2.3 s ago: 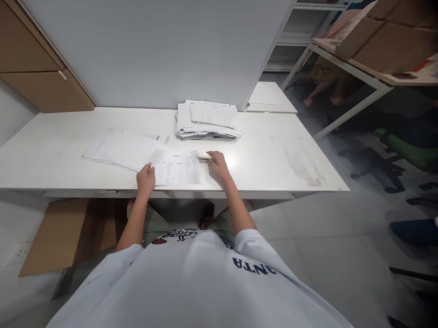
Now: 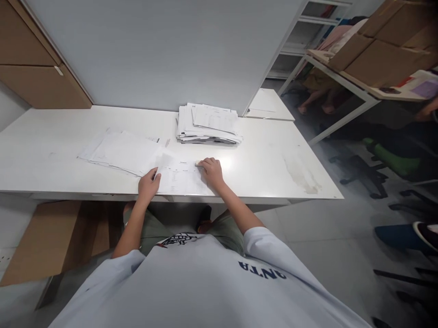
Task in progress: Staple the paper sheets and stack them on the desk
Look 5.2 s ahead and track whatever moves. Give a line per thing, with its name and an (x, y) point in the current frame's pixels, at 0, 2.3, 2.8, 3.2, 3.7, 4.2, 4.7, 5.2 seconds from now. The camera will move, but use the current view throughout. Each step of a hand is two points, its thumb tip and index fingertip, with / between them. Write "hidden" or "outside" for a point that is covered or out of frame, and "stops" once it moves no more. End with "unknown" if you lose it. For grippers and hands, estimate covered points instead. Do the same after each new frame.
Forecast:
printed paper sheets: (181, 179) (216, 120) stops
stamped paper sheets: hidden hidden hidden (180, 174) (174, 183) (173, 174) (165, 168) (171, 183)

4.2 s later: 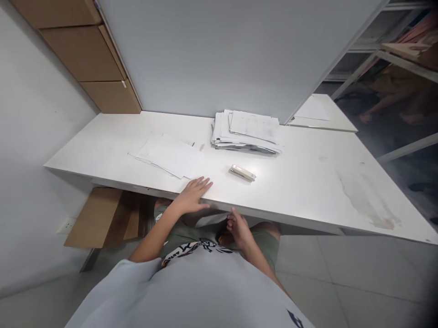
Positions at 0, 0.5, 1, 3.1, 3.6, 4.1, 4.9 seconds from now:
cream stapler: (242, 173) (242, 173) (242, 173) hidden (225, 179) (236, 166) (239, 173)
stamped paper sheets: (204, 175) (197, 168) (202, 184) hidden hidden hidden (206, 170)
left hand: (209, 207)/(213, 185) (197, 179)/(192, 172) (204, 203)/(204, 200) unknown
right hand: (229, 209)/(230, 213) (236, 224)/(235, 224) (225, 221)/(220, 221) unknown

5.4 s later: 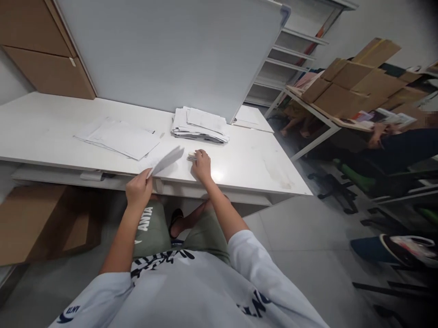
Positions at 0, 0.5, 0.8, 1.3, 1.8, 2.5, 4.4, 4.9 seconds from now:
stamped paper sheets: (166, 161) (137, 188) (161, 179) (174, 175) (161, 173) (164, 169) (138, 162) (203, 116)
left hand: (148, 176)/(150, 172) (97, 201)/(103, 191) (146, 184)/(140, 182) (165, 184)/(162, 182) (171, 181)/(169, 182) (171, 174)/(169, 179) (151, 177)/(145, 175) (161, 156)/(159, 148)
right hand: (197, 162)/(194, 152) (196, 165)/(194, 156) (195, 164)/(193, 155) (187, 194)/(189, 186) (186, 180)/(180, 174) (196, 164)/(194, 156) (169, 162)/(167, 158) (219, 122)/(221, 116)

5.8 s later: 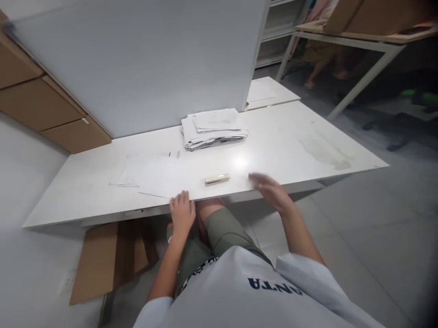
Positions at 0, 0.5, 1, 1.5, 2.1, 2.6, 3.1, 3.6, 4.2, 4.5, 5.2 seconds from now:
plain white paper sheets: (166, 180) (180, 194) (146, 194) (170, 207) (183, 201) (187, 198) (185, 203) (187, 201) (203, 195) (199, 192) (193, 195)
single stamped paper sheet: hidden hidden (181, 192) (220, 185) (282, 165) (277, 158) stops
left hand: (190, 200)/(187, 190) (180, 215)/(190, 207) (150, 205)/(147, 199) (160, 216)/(159, 212) (186, 211)/(184, 208) (196, 213)/(189, 206) (179, 219)/(180, 223) (178, 217)/(181, 224) (210, 201)/(212, 202) (208, 199)/(209, 200) (204, 199)/(203, 201)
right hand: (255, 184)/(250, 176) (205, 213)/(200, 212) (198, 205)/(197, 198) (240, 189)/(244, 191) (278, 179)/(289, 170) (222, 196)/(227, 208) (210, 209)/(212, 213) (210, 209)/(215, 214) (228, 199)/(231, 207) (223, 187)/(215, 179) (214, 184)/(206, 183)

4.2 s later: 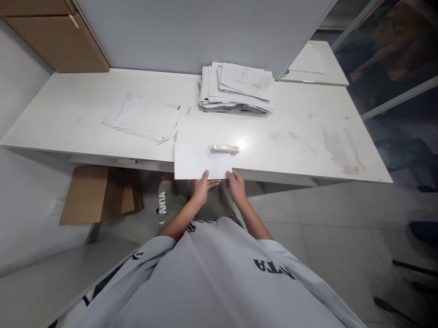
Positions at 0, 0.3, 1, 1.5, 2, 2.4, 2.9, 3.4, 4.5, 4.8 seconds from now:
cream stapler: (224, 149) (219, 147) (214, 150) (222, 150) stops
plain white paper sheets: (202, 161) (198, 157) (191, 158) (136, 141) (235, 69) (239, 84) stops
stamped paper sheets: hidden hidden hidden hidden hidden hidden (149, 124) (173, 141) (178, 159) (186, 169)
left hand: (208, 169)/(209, 171) (206, 166)/(206, 168) (203, 165)/(200, 167) (151, 145)/(157, 149) (235, 69)/(237, 76) (221, 79)/(222, 80) (162, 144)/(157, 135) (162, 149)/(164, 136) (166, 172)/(175, 165) (168, 171)/(175, 164)
right hand: (227, 171)/(227, 180) (227, 158)/(220, 148) (217, 154)/(209, 150) (257, 136)/(254, 127) (268, 136)/(273, 129) (269, 137)/(272, 130) (270, 145)/(271, 139) (270, 143)/(272, 139) (202, 175)/(201, 166) (210, 172)/(199, 168)

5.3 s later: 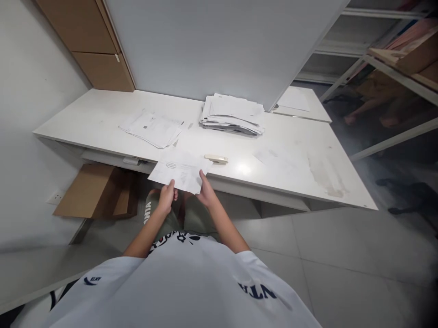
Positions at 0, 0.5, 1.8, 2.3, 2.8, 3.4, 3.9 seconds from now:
cream stapler: (216, 159) (216, 159) (216, 159) (216, 159) (208, 162) stops
stamped paper sheets: (179, 171) (178, 176) (179, 174) (192, 168) (190, 165) (189, 166) (179, 166)
left hand: (175, 178)/(174, 189) (158, 175)/(160, 174) (153, 187)/(155, 180) (168, 175)/(164, 167) (175, 171)/(167, 164) (158, 203)/(156, 196) (161, 201)/(157, 193)
right hand: (197, 171)/(188, 171) (191, 186)/(192, 179) (193, 176)/(194, 170) (210, 167)/(209, 167) (209, 167)/(209, 156) (207, 165)/(206, 159) (183, 175)/(172, 168)

